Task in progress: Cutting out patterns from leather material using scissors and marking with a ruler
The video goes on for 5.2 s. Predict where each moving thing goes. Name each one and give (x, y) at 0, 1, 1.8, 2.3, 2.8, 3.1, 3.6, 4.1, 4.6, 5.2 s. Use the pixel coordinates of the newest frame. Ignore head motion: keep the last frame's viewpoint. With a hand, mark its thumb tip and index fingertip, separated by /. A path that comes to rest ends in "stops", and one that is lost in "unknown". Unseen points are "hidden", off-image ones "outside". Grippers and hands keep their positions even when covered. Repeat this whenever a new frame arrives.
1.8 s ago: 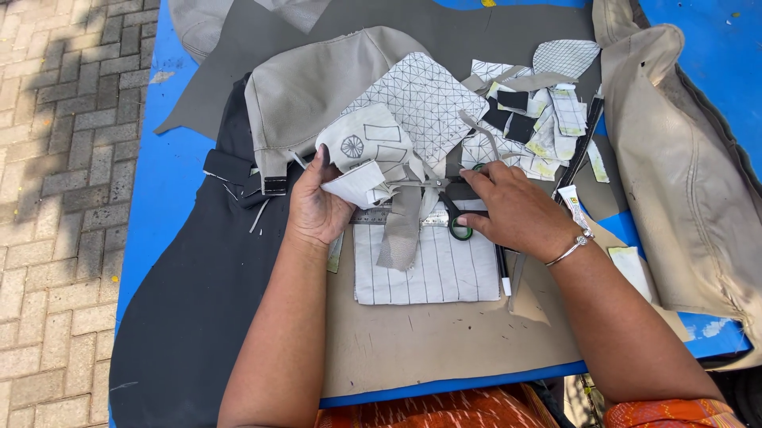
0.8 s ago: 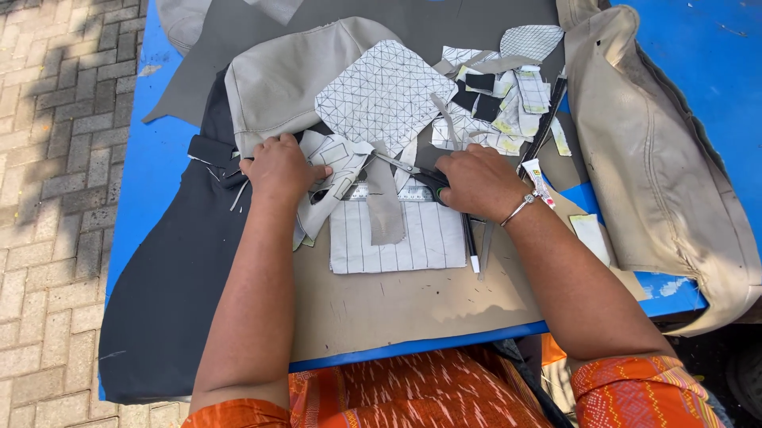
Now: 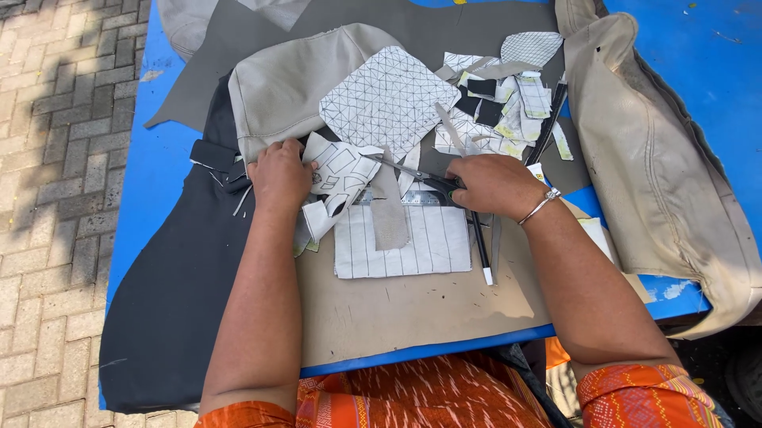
black-handled scissors: (419, 175) (426, 161) (452, 84) (456, 91) (426, 116) (375, 180) (382, 151) (382, 159) (385, 157) (382, 164)
white leather piece with drawn shapes: (339, 178) (314, 137) (340, 146) (368, 164) (324, 130) (298, 112) (332, 117) (312, 106) (356, 114) (363, 117)
left hand: (313, 167)/(299, 151) (300, 123)/(288, 109) (320, 137)/(311, 100) (352, 182)/(353, 157) (300, 120)/(292, 93) (290, 115)/(281, 93) (346, 141)/(326, 91) (310, 121)/(291, 91) (354, 127)/(339, 106) (363, 130)/(335, 104)
right hand: (459, 195)/(453, 177) (467, 176)/(454, 145) (450, 131)/(449, 99) (449, 137)/(459, 106) (418, 173)/(418, 129) (394, 226)/(381, 215) (396, 198)/(400, 169) (392, 203)/(381, 187) (380, 200)/(379, 182) (377, 197)/(375, 193)

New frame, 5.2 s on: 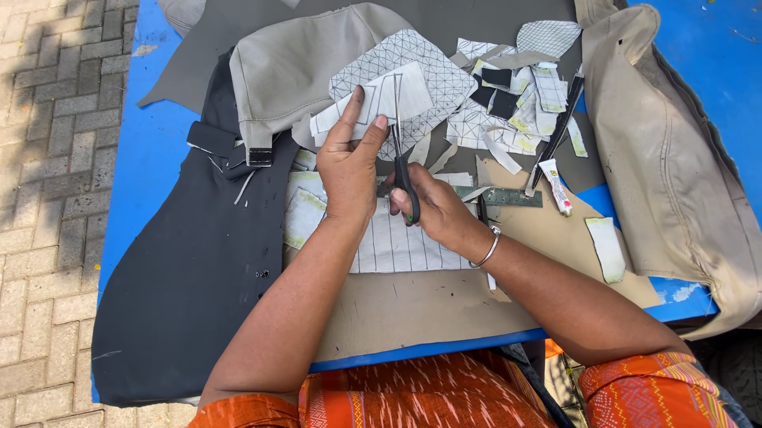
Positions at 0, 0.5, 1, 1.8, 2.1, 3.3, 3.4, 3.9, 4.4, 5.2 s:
black-handled scissors: (399, 155) (411, 145) (413, 144) (412, 145) (420, 140) (425, 138) (427, 138) (433, 136) (431, 134) (442, 133)
white leather piece with drawn shapes: (381, 103) (393, 109) (393, 107) (393, 104) (401, 107) (404, 105) (408, 105) (414, 107) (412, 107) (422, 106)
left hand: (380, 118)/(351, 88) (401, 128)/(370, 95) (400, 129)/(370, 97) (395, 122)/(364, 89) (411, 134)/(380, 97) (415, 134)/(385, 95) (415, 135)/(388, 99) (418, 138)/(395, 103) (417, 139)/(393, 102) (423, 145)/(405, 107)
right hand: (393, 190)/(389, 185) (406, 180)/(394, 178) (409, 179)/(396, 178) (406, 184)/(398, 184) (416, 175)/(400, 178) (418, 174)/(404, 177) (423, 173)/(404, 175) (432, 167)/(408, 173) (426, 165)/(407, 170) (440, 164)/(414, 168)

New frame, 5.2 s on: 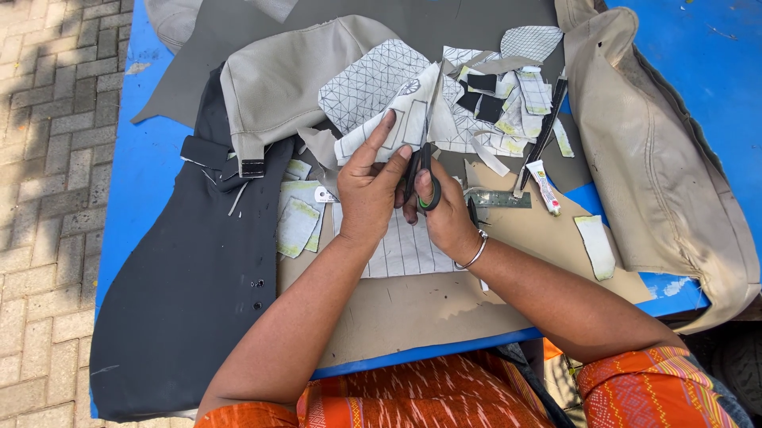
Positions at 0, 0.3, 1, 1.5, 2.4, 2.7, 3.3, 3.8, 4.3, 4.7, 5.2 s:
black-handled scissors: (426, 139) (428, 139) (427, 136) (422, 136) (401, 149) (404, 145) (405, 145) (408, 140) (406, 142) (391, 155) (387, 159)
white leather piece with drawn shapes: (405, 114) (406, 113) (405, 112) (394, 110) (370, 111) (370, 112) (370, 113) (375, 112) (374, 116) (365, 125) (361, 128)
left hand: (408, 152)/(389, 115) (406, 152)/(387, 115) (404, 152)/(386, 113) (395, 151)/(361, 100) (367, 131)/(337, 94) (371, 134)/(342, 94) (371, 136)/(334, 95) (376, 138)/(341, 94) (369, 136)/(333, 93) (371, 128)/(322, 92) (372, 131)/(341, 97)
right hand: (425, 169)/(401, 175) (423, 168)/(403, 176) (426, 166)/(405, 172) (415, 169)/(402, 173) (398, 186)/(390, 187) (407, 178)/(394, 185) (406, 178)/(394, 185) (408, 178)/(395, 181) (406, 179)/(396, 182) (388, 193)/(386, 194) (386, 193)/(383, 198)

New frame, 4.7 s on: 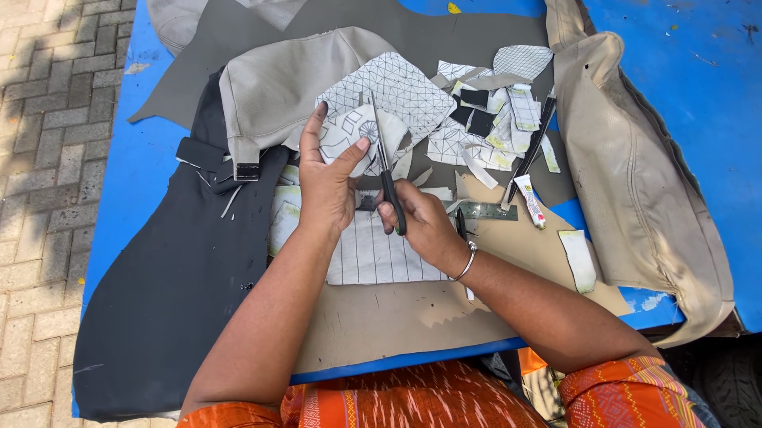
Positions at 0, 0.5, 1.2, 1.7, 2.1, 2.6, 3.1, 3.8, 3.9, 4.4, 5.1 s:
black-handled scissors: (385, 166) (380, 170) (385, 175) (388, 186) (385, 188) (385, 185) (384, 185) (400, 169) (407, 164) (407, 165) (384, 188)
white leather piece with drawn shapes: (360, 137) (356, 139) (360, 146) (365, 155) (363, 155) (362, 158) (358, 159) (359, 153) (373, 153) (374, 148) (345, 171)
left hand: (366, 140)/(319, 104) (367, 143)/(337, 109) (366, 150)/(335, 120) (373, 165)/(347, 140) (368, 165)/(343, 141) (369, 165)/(344, 139) (365, 170)/(343, 131) (369, 163)/(292, 142) (395, 173)/(324, 165) (374, 172)/(378, 172) (371, 165)/(355, 145)
right hand: (380, 203)/(378, 204) (378, 203)/(375, 208) (389, 199)/(374, 210) (391, 210)/(374, 216) (386, 217)/(376, 222) (386, 216)/(377, 215) (387, 219)/(379, 219) (397, 200)/(387, 206) (404, 194)/(392, 200) (401, 200)/(392, 199) (386, 225)/(378, 221)

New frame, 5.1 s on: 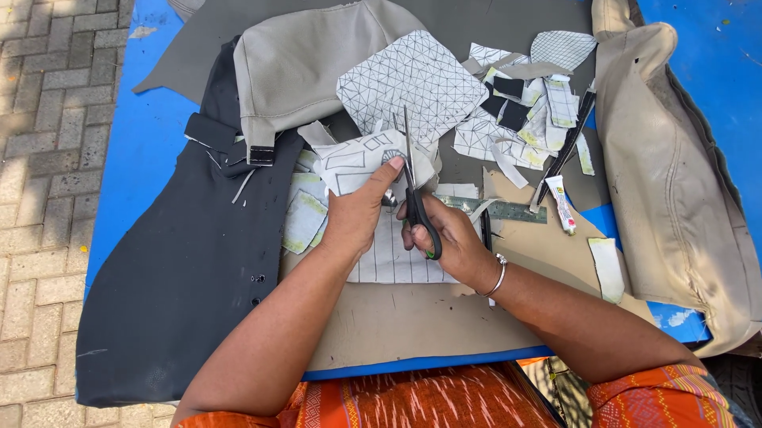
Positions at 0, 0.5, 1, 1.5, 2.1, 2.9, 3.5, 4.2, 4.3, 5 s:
black-handled scissors: (412, 184) (404, 185) (408, 183) (405, 188) (400, 198) (402, 199) (405, 190) (414, 177) stops
white leather piece with drawn shapes: (369, 162) (353, 154) (360, 150) (360, 148) (354, 158) (364, 165) (372, 155) (382, 155) (382, 154) (389, 141)
left hand: (399, 158)/(382, 134) (387, 155)/(370, 130) (397, 161)/(376, 129) (398, 168)/(383, 126) (387, 186)/(381, 141) (386, 188)/(383, 149) (355, 139)/(334, 99) (380, 163)/(370, 128) (380, 164)/(369, 131) (389, 160)/(378, 127)
right hand: (413, 226)/(402, 219) (413, 222)/(403, 223) (417, 221)/(406, 223) (417, 230)/(410, 226) (417, 239)/(411, 232) (415, 239)/(414, 226) (414, 225)/(411, 218) (429, 207)/(415, 215) stops

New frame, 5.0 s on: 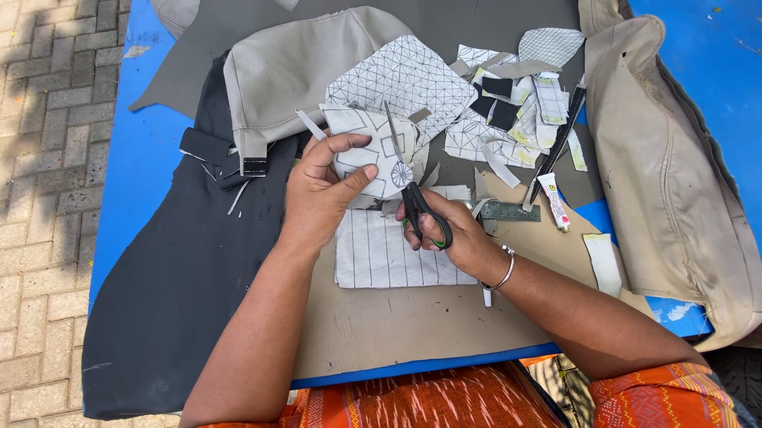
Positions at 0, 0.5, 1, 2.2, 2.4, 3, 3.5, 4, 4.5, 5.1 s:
black-handled scissors: (405, 178) (408, 176) (408, 174) (422, 172) (426, 172) (415, 193) (411, 190) (407, 186) (407, 181) (409, 176)
white leather piece with drawn shapes: (374, 149) (376, 147) (380, 148) (395, 144) (399, 145) (386, 148) (383, 152) (379, 158) (381, 150) (383, 147)
left hand: (375, 167)/(362, 136) (381, 173)/(363, 124) (382, 177)/(368, 131) (402, 193)/(393, 154) (409, 197)/(400, 158) (368, 166)/(345, 155) (364, 158)/(354, 149) (373, 156)/(343, 141) (379, 160)/(348, 142) (390, 167)/(356, 143)
right hand: (420, 213)/(404, 218) (416, 212)/(401, 216) (413, 210)/(401, 213) (428, 207)/(405, 195) (433, 203)/(408, 198) (411, 217)/(409, 219) (409, 220)/(408, 219) (410, 216)/(398, 217) stops

